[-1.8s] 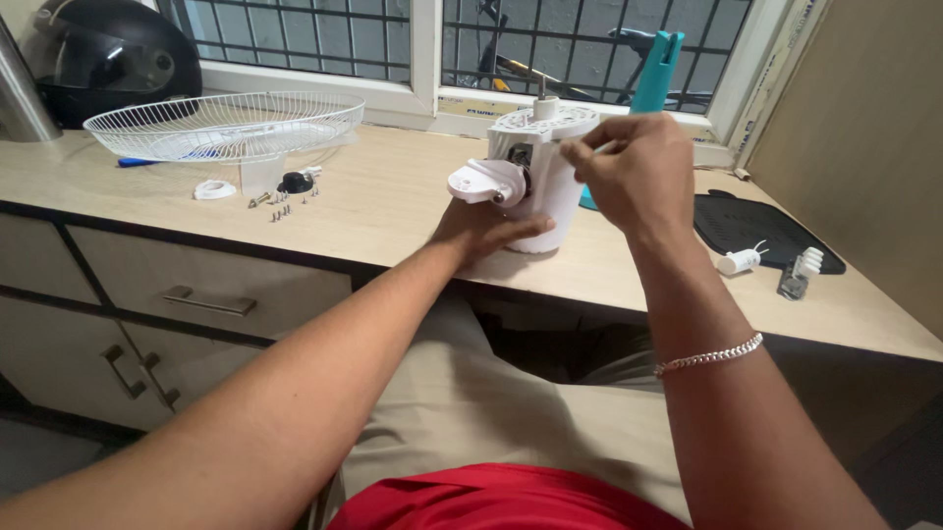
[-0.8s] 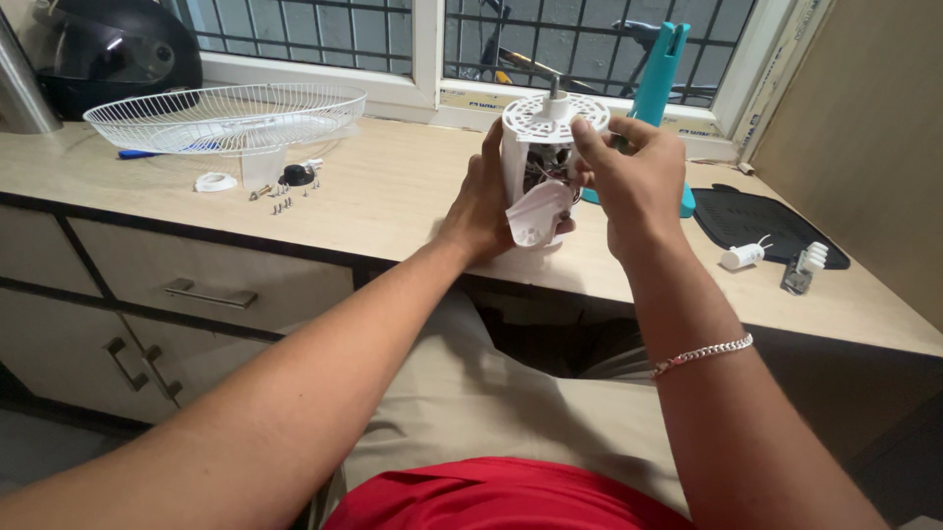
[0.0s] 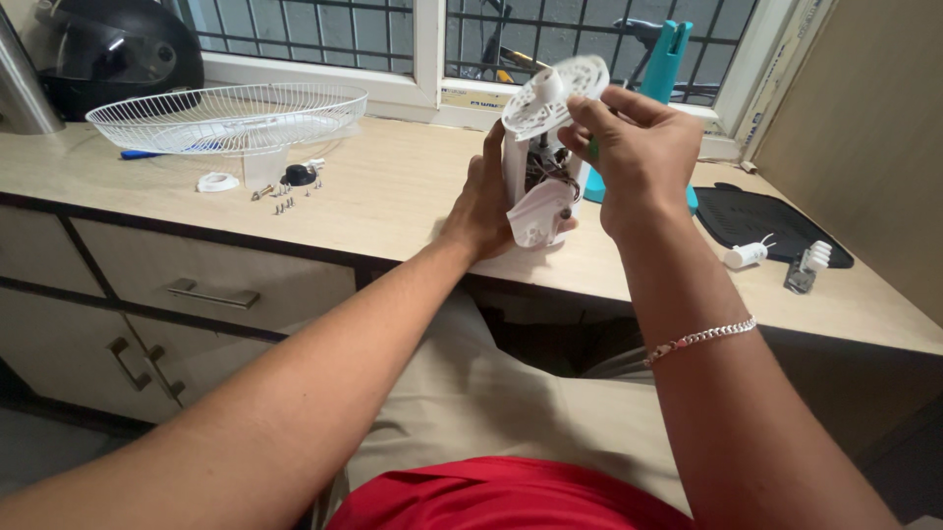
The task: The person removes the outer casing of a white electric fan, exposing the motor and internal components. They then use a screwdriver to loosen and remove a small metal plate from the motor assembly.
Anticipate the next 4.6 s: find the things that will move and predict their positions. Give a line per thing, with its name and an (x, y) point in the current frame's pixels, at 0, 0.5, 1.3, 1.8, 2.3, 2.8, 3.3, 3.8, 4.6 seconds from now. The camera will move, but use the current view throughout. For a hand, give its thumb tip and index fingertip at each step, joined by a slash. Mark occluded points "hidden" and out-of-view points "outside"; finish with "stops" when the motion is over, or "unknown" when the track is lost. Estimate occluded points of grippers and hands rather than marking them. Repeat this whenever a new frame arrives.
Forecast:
white plastic motor casing: (545, 174) (541, 169) (532, 158) (532, 154) (534, 157) (538, 155) (543, 154) (556, 154) (529, 160)
round white perforated cover plate: (554, 96) (533, 66) (638, 120) (618, 213) (630, 219) stops
metal fan motor with white neck bracket: (547, 163) (544, 166) (532, 158) (532, 156) (533, 159) (536, 158) (538, 157) (544, 155) (519, 180)
small green-handled screwdriver: (592, 147) (600, 97) (639, 171) (656, 202) (595, 203) (570, 194) (577, 184) (578, 165) (581, 136)
left hand: (569, 222)/(509, 107) (568, 225)/(503, 110) (550, 213)/(479, 126) (519, 210)/(485, 144) (510, 210)/(484, 153) (518, 217)/(494, 160) (554, 224)/(485, 131) (533, 177)/(494, 117) (462, 137)/(483, 183)
right hand: (577, 100)/(586, 94) (565, 95)/(569, 65) (646, 160)/(655, 152) (637, 231)/(641, 211) (560, 222)/(589, 175) (511, 226)/(547, 161) (522, 199)/(561, 160) (529, 224)/(580, 161) (553, 207)/(571, 138)

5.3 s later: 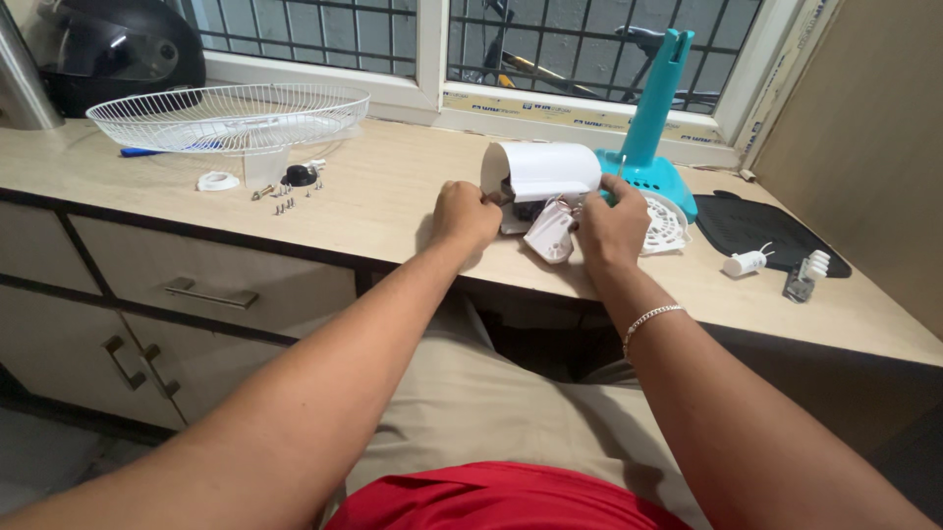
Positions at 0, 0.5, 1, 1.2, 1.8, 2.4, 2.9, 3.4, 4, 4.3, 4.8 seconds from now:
white plastic motor casing: (545, 174) (539, 179) (538, 178) (550, 176) (570, 176) (568, 178) (567, 177) (568, 179) (568, 142) (574, 115) (568, 102)
metal fan motor with white neck bracket: (523, 203) (521, 199) (516, 194) (524, 194) (530, 199) (528, 202) (530, 205) (524, 203) (517, 175) (520, 151) (516, 151)
left hand: (492, 202)/(488, 211) (505, 215)/(498, 216) (510, 194)/(499, 210) (516, 190)/(513, 203) (501, 218)/(508, 214) (506, 215)/(508, 217) (522, 197)/(507, 198) (535, 199)/(528, 192) (532, 186)/(518, 160) (538, 162)/(522, 129) (519, 128)/(521, 116)
right hand: (595, 195)/(603, 177) (556, 176)/(585, 181) (555, 188)/(576, 186) (584, 166)/(575, 177) (594, 166)/(608, 163) (594, 166)/(607, 165) (593, 169)/(610, 165) (594, 170)/(607, 171) (599, 139)/(609, 121) (613, 114)/(620, 88) (611, 104)/(613, 73)

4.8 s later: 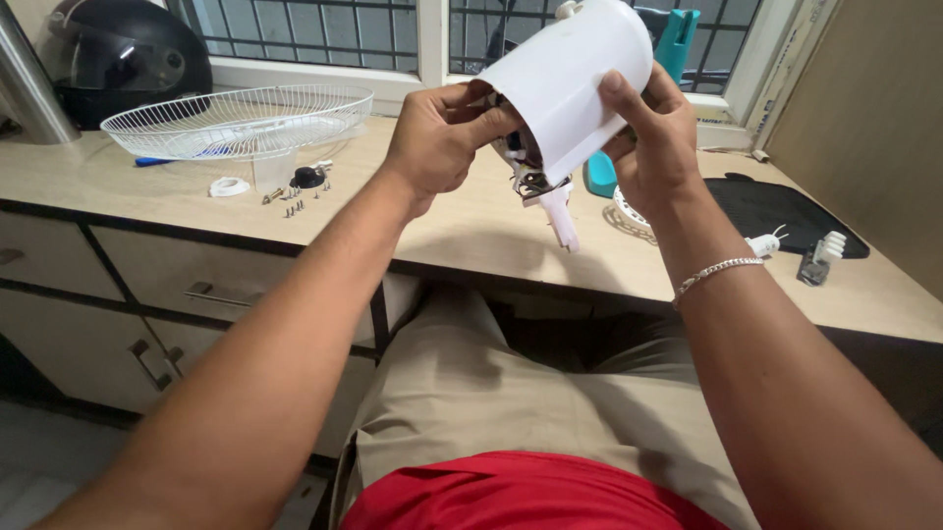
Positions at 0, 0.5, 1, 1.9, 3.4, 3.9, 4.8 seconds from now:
white plastic motor casing: (569, 85) (559, 99) (566, 90) (563, 90) (747, 129) (773, 165) (807, 175)
round white perforated cover plate: (635, 206) (635, 206) (635, 206) (635, 206) (635, 206) (635, 206) (705, 194)
metal fan motor with white neck bracket: (516, 138) (503, 138) (510, 132) (512, 134) (515, 186) stops
left hand: (517, 114)/(520, 102) (517, 147)/(510, 115) (534, 131)/(512, 106) (522, 113)/(512, 110) (505, 168)/(473, 192) (480, 159)/(482, 195) (471, 164)/(474, 202)
right hand: (612, 84)/(614, 53) (603, 88)/(598, 70) (610, 72)/(603, 43) (622, 78)/(609, 55) (775, 94)/(800, 135) (800, 136)/(824, 185) (633, 205)/(659, 193)

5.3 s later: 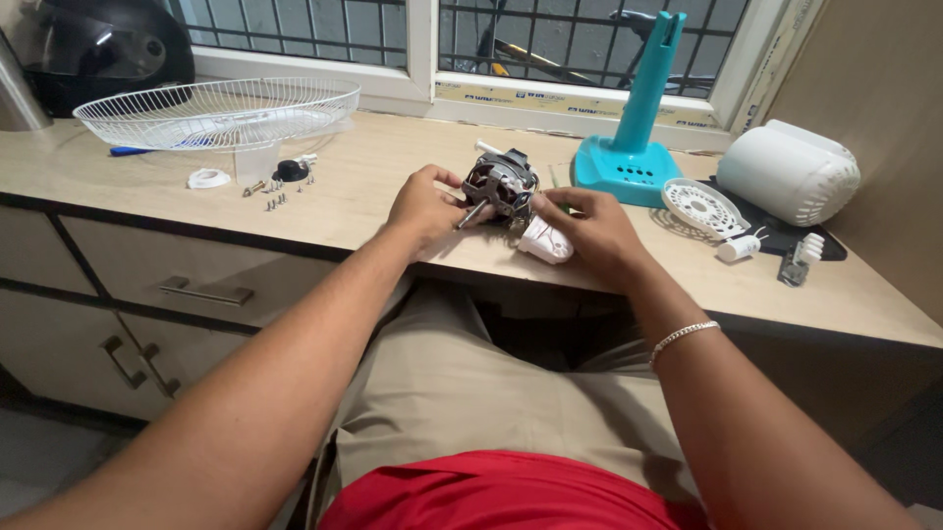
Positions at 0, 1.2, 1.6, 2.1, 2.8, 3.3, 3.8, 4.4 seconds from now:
left hand: (490, 215)/(460, 185) (502, 131)/(460, 174) (491, 138)/(484, 186) (528, 195)/(474, 178) (525, 198)/(472, 180) (478, 148)/(448, 170) (491, 189)/(467, 161) (481, 184)/(463, 160)
right hand: (531, 204)/(539, 199) (557, 103)/(543, 146) (566, 128)/(567, 154) (575, 142)/(564, 159) (600, 154)/(569, 175) (560, 164)/(543, 161) (547, 204)/(561, 162) (508, 221)/(553, 164)

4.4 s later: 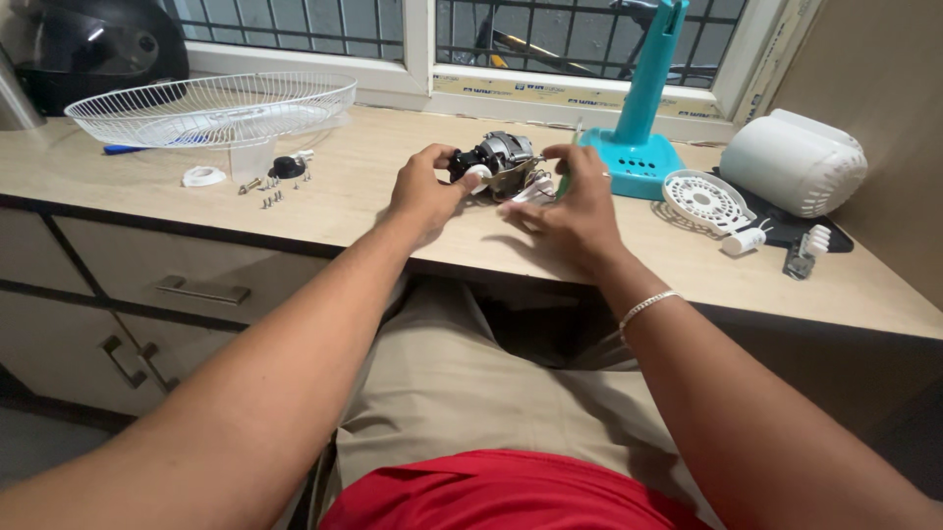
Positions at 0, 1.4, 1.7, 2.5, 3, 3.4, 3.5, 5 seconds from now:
small green-handled screwdriver: (566, 180) (582, 168) (513, 183) (511, 189) (510, 196) (511, 195) (511, 195) (518, 204)
left hand: (475, 179)/(457, 155) (470, 182)/(455, 147) (477, 187)/(455, 145) (470, 197)/(492, 164) (474, 196)/(491, 167) (476, 198)/(493, 168) stops
right hand: (503, 216)/(547, 158) (570, 169)/(604, 123) (515, 186)/(508, 196) (520, 186)/(515, 204) (520, 184)/(505, 207) (520, 185)/(507, 205) (523, 184)/(510, 204) (501, 207)/(510, 188)

